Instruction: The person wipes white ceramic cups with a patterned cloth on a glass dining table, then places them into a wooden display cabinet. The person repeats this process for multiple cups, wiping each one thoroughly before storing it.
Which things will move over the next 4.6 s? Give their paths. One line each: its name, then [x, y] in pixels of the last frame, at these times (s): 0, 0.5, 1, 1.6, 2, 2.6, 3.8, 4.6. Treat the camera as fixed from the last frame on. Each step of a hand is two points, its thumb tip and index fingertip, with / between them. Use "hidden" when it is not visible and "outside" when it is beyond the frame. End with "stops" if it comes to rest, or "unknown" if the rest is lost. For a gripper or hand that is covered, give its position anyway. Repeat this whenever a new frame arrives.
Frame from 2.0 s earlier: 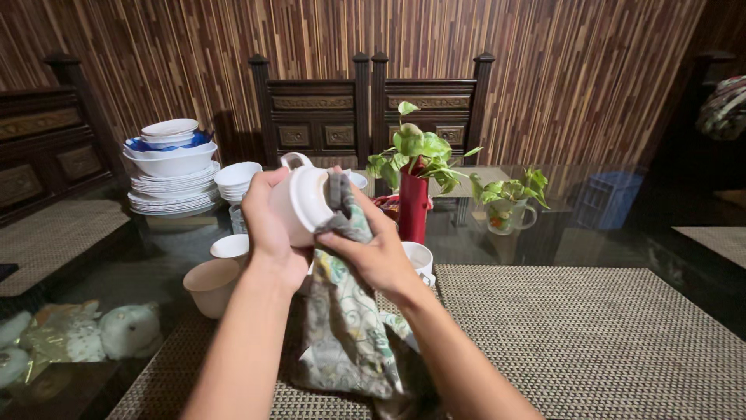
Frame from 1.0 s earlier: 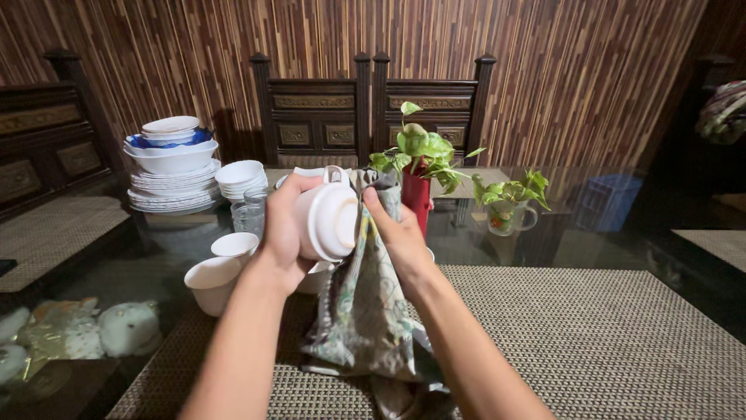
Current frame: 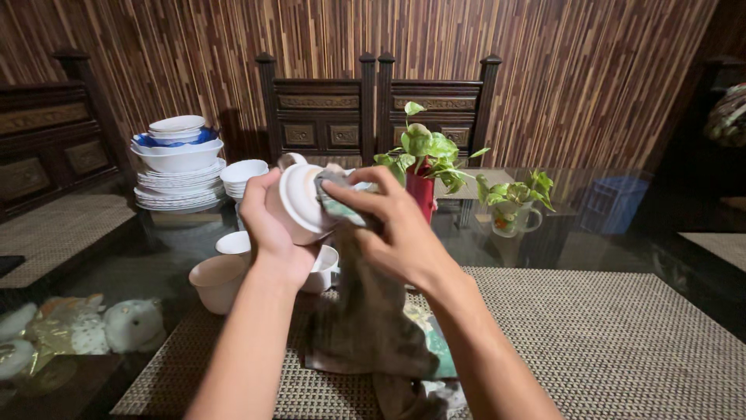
white ceramic cup: [298, 202] [295, 202] [300, 205] [307, 204] [306, 212] [309, 204] [345, 229] [327, 200]
left hand: [272, 174]/[308, 167] [269, 175]/[307, 170] [276, 169]/[309, 167] [282, 169]/[319, 168] [291, 178]/[323, 182] [280, 174]/[312, 172] [360, 213]/[352, 197] [344, 180]/[348, 178]
right hand: [357, 232]/[328, 186] [345, 226]/[321, 197] [349, 222]/[333, 198] [362, 201]/[351, 174] [346, 232]/[322, 213] [356, 210]/[358, 202] [378, 191]/[368, 192] [372, 178]/[368, 181]

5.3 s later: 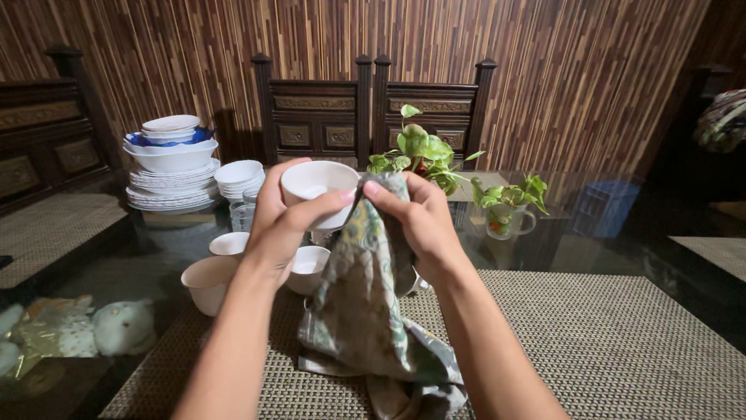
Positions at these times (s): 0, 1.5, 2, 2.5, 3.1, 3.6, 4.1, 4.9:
white ceramic cup: [319, 194] [328, 239] [341, 227] [338, 234] [314, 231] [295, 220] [301, 230] [304, 228]
patterned cloth: [364, 299] [353, 324] [346, 320] [358, 321] [348, 319] [350, 306] [330, 329] [319, 331]
left hand: [340, 197]/[310, 162] [320, 179]/[330, 203] [337, 188]/[342, 197] [335, 191]/[344, 195] [305, 186]/[325, 191] [286, 178]/[305, 183] [287, 177]/[328, 202] [289, 191]/[312, 196]
right hand: [370, 186]/[370, 188] [341, 224]/[365, 214] [349, 229]/[358, 222] [350, 219]/[361, 212] [349, 214]/[361, 224] [355, 206]/[363, 170] [308, 241]/[302, 217] [308, 238]/[297, 234]

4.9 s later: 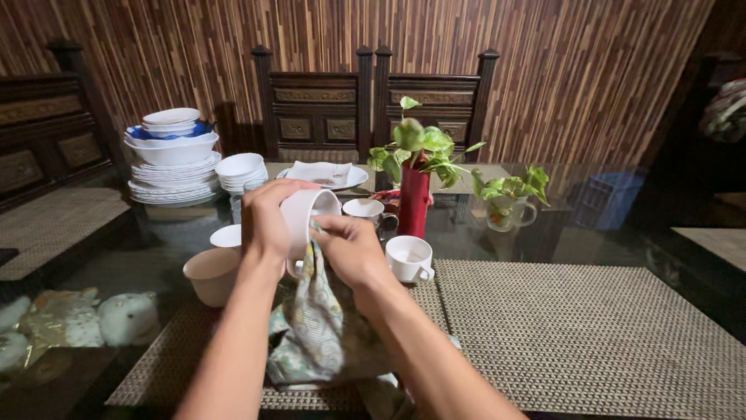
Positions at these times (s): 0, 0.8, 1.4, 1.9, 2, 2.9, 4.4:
white ceramic cup: [307, 220] [293, 222] [309, 214] [318, 224] [329, 222] [321, 235] [314, 237]
patterned cloth: [322, 322] [344, 301] [340, 313] [344, 317] [352, 315] [354, 321] [350, 326]
left hand: [292, 184]/[314, 189] [281, 179]/[309, 183] [285, 179]/[308, 176] [314, 181]/[333, 183] [318, 185]/[337, 182] [323, 189]/[338, 198] [310, 185]/[334, 205]
right hand: [310, 230]/[300, 227] [372, 204]/[347, 179] [332, 209]/[335, 206] [341, 208]/[342, 196] [343, 207]/[350, 194] [344, 216]/[357, 204] [343, 226]/[348, 202]

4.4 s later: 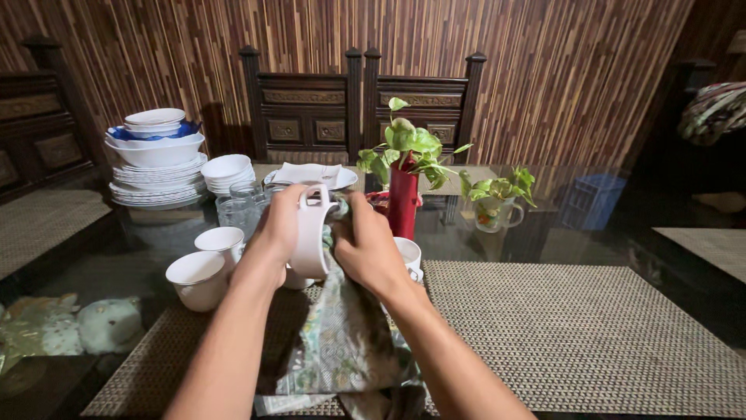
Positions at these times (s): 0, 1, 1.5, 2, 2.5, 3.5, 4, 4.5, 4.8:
white ceramic cup: [310, 238] [321, 236] [330, 224] [315, 226] [289, 207] [304, 216] [313, 220] [306, 214] [289, 216]
patterned cloth: [347, 327] [351, 320] [349, 314] [342, 313] [343, 316] [341, 313] [334, 306] [335, 311] [339, 314]
left hand: [305, 186]/[329, 206] [313, 165]/[335, 203] [321, 164]/[324, 200] [306, 168]/[317, 203] [233, 160]/[282, 172] [303, 173]/[322, 211] [317, 180]/[322, 189] [327, 183]/[306, 187] [295, 178]/[279, 186]
right hand: [338, 226]/[344, 203] [343, 218]/[346, 197] [352, 213]/[369, 208] [346, 218]/[354, 201] [347, 215]/[347, 209] [328, 205]/[333, 188] [344, 197]/[357, 181] [347, 208]/[357, 191] [354, 217]/[354, 198]

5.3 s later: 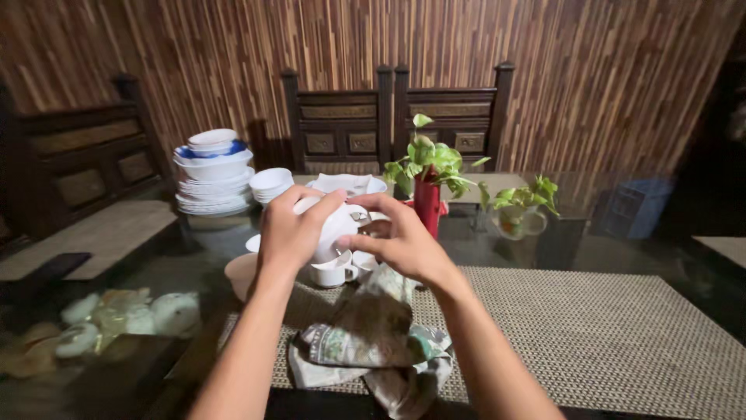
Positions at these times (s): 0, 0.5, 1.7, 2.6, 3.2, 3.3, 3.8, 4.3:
white ceramic cup: [330, 230] [279, 122] outside hidden hidden hidden hidden hidden
left hand: [338, 198]/[325, 204] [261, 102]/[281, 96] unknown
right hand: [349, 246]/[351, 209] [308, 120]/[327, 128] outside unknown

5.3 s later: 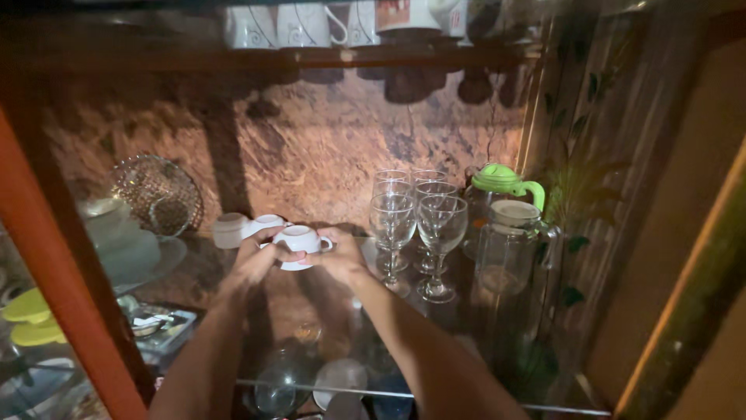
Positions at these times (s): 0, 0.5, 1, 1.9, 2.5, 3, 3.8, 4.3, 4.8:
white ceramic cup: [297, 246] [306, 246] [311, 240] [315, 235] [314, 234] [313, 235] stops
left hand: [297, 256]/[287, 229] [305, 253]/[295, 233] [307, 246]/[298, 230] [285, 247]/[269, 230] [285, 248]/[270, 230] [276, 243]/[253, 232] [272, 238]/[272, 239] [275, 226]/[276, 235] [244, 208]/[214, 231]
right hand: [306, 260]/[315, 233] [312, 260]/[315, 235] [317, 253]/[325, 227] [317, 248]/[330, 228] [314, 246]/[330, 223] [313, 247]/[332, 224] [322, 237]/[323, 235] [313, 210]/[314, 222] [300, 190]/[310, 223]

